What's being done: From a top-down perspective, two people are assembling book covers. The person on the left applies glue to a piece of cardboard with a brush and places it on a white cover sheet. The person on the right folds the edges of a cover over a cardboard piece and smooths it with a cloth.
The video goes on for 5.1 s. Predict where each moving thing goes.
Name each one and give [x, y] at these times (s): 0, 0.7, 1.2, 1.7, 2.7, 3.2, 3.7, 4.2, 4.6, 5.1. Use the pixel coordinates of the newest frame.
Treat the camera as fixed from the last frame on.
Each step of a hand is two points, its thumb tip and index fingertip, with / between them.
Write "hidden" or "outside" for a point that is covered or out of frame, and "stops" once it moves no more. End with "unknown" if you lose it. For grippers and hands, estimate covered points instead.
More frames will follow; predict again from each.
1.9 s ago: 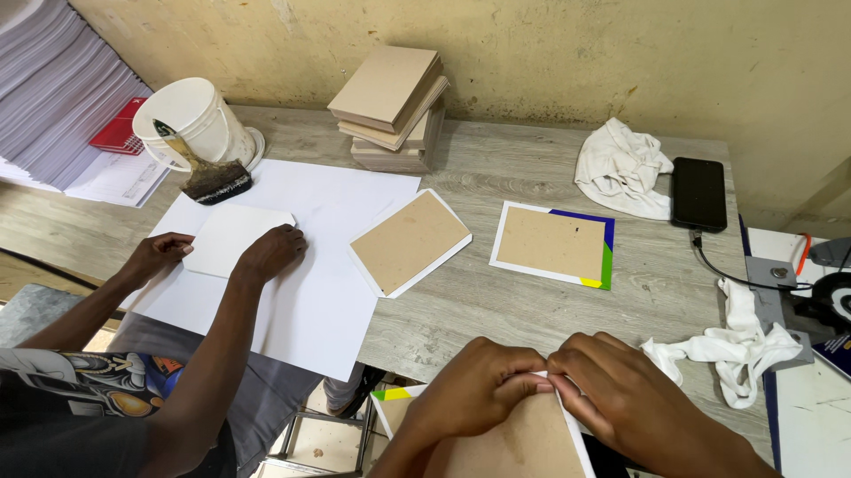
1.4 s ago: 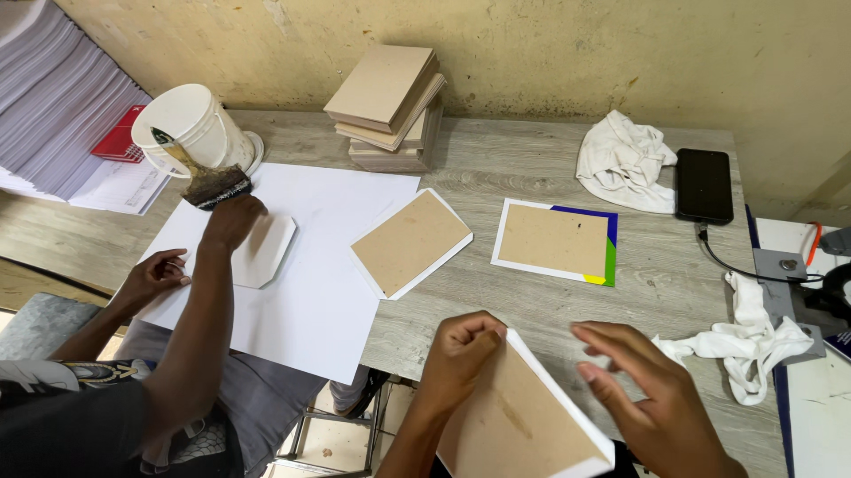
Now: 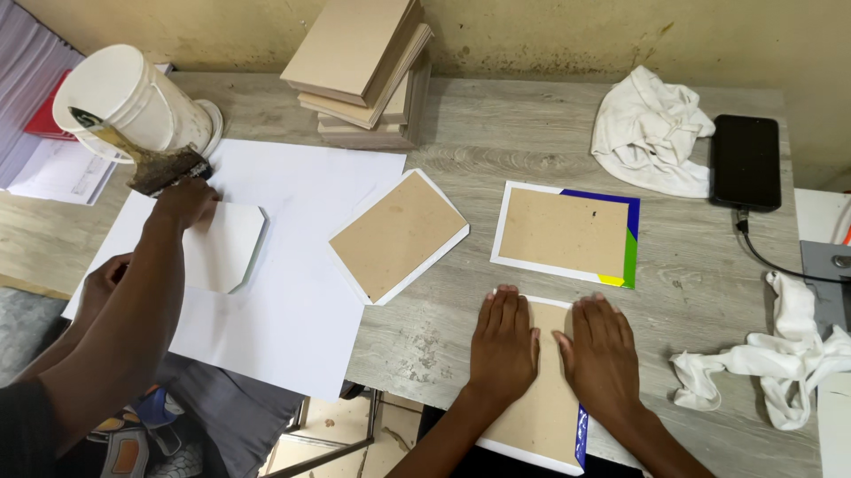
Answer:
cardboard panel with blue, green and white cover: [539, 385] [482, 385] [484, 384] [483, 389] [486, 390] [492, 390] outside outside outside outside
narrow ragged white cloth: [778, 356] [778, 356] [705, 328] [596, 305] [670, 360] [726, 370] stops
left hand: [538, 328]/[524, 294] [550, 367]/[563, 333] [523, 371]/[547, 351] [506, 371]/[533, 355] [485, 368]/[503, 344] [440, 426]/[432, 416] [503, 459]/[502, 448] [537, 460]/[529, 468] [540, 466]/[543, 472] [548, 443]/[540, 466]
right hand: [555, 334]/[575, 301] [540, 421]/[551, 387] [581, 308]/[578, 295] [513, 312]/[517, 312] [612, 402]/[610, 391] [632, 394]/[631, 383] [508, 438]/[522, 453] [547, 450]/[560, 469] [558, 454]/[544, 464] [552, 452]/[552, 466]

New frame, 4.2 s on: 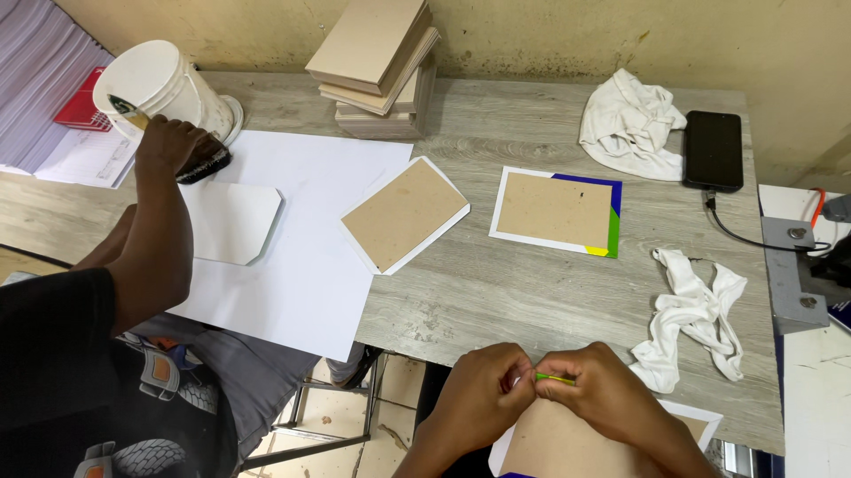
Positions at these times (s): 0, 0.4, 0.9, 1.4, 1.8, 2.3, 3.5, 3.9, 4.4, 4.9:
cardboard panel with blue, green and white cover: [592, 438] [588, 440] [608, 435] [585, 452] [584, 425] [549, 424] [530, 450] [514, 454] [503, 435] [514, 414]
left hand: [530, 381]/[524, 388] [532, 379]/[535, 384] [540, 367]/[533, 387] [543, 383]/[545, 395] [459, 363]/[520, 363] [533, 385]/[538, 397] [542, 404]/[537, 415] [519, 400]/[520, 407] [488, 372]/[467, 391] [459, 346]/[446, 387]
right hand: [539, 384]/[550, 399] [548, 381]/[537, 392] [543, 382]/[543, 396] [546, 392]/[551, 408] [614, 351]/[613, 358] [580, 383]/[576, 336] [569, 396]/[566, 403] [531, 390]/[536, 393] [553, 382]/[536, 357] [593, 389]/[571, 397]

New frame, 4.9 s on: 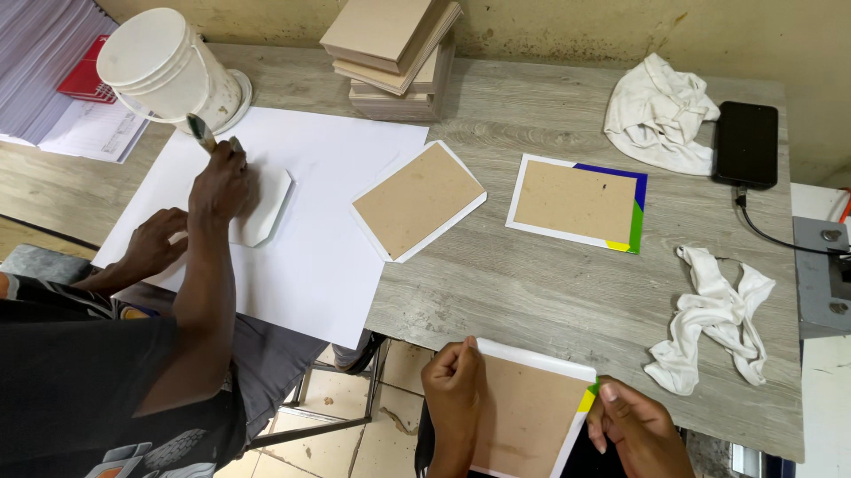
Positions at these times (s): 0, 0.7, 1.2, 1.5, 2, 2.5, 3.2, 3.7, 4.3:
cardboard panel with blue, green and white cover: [525, 412] [536, 375] [547, 343] [548, 335] [510, 344] [505, 343] [503, 344] [508, 341] [528, 299]
narrow ragged white cloth: [711, 316] [711, 316] [711, 316] [711, 316] [711, 316] [601, 262] [580, 260] [684, 310] [779, 328]
left hand: [471, 341]/[456, 382] [504, 308]/[519, 295] [540, 291]/[538, 261] [540, 289]/[546, 262] [542, 327]/[563, 297] [530, 325]/[547, 313] [523, 322]/[535, 315] [516, 317]/[524, 289] [469, 315]/[477, 307]
right hand: [606, 389]/[582, 396] [591, 318]/[587, 316] [556, 312]/[577, 281] [554, 305]/[573, 272] [606, 371]/[608, 337] [526, 268]/[527, 263] [523, 274]/[530, 279] [637, 360]/[640, 354] [632, 280]/[607, 268]

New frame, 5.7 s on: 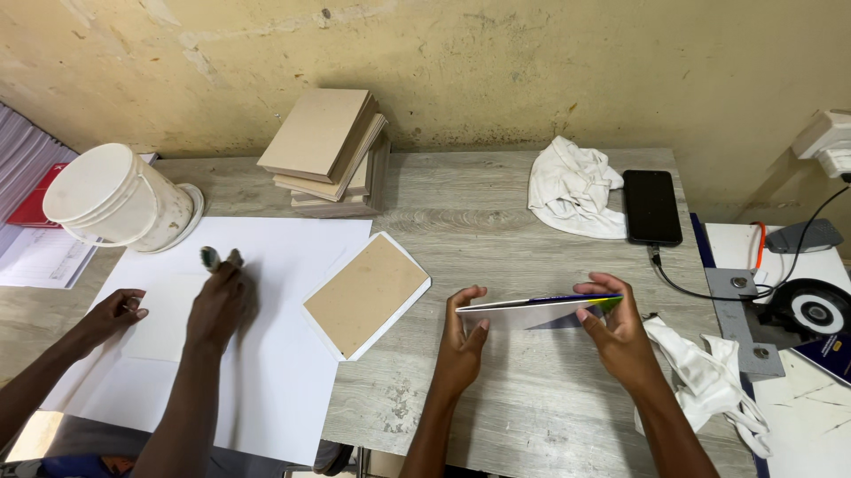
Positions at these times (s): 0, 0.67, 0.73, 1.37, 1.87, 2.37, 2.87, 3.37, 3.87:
cardboard panel with blue, green and white cover: [537, 315] [544, 286] stops
cardboard panel on white cover with clipped corners: [367, 296] [367, 296] [367, 296] [367, 296] [368, 288] [515, 461] [507, 454] [472, 440] [483, 416]
left hand: [483, 320]/[478, 292] [440, 291]/[419, 279] [383, 322]/[374, 314] [295, 368]/[301, 366] [336, 309]/[333, 305] [451, 476]/[454, 454] [450, 459]/[451, 446] [412, 408]/[407, 401] [439, 373]/[445, 359]
right hand: [579, 313]/[593, 277] [581, 264]/[615, 241] [598, 265]/[623, 246] [649, 347]/[641, 340] [656, 392]/[653, 380] [523, 440]/[506, 367] [558, 440]/[564, 414] [519, 423]/[521, 402] [530, 405]/[526, 365]

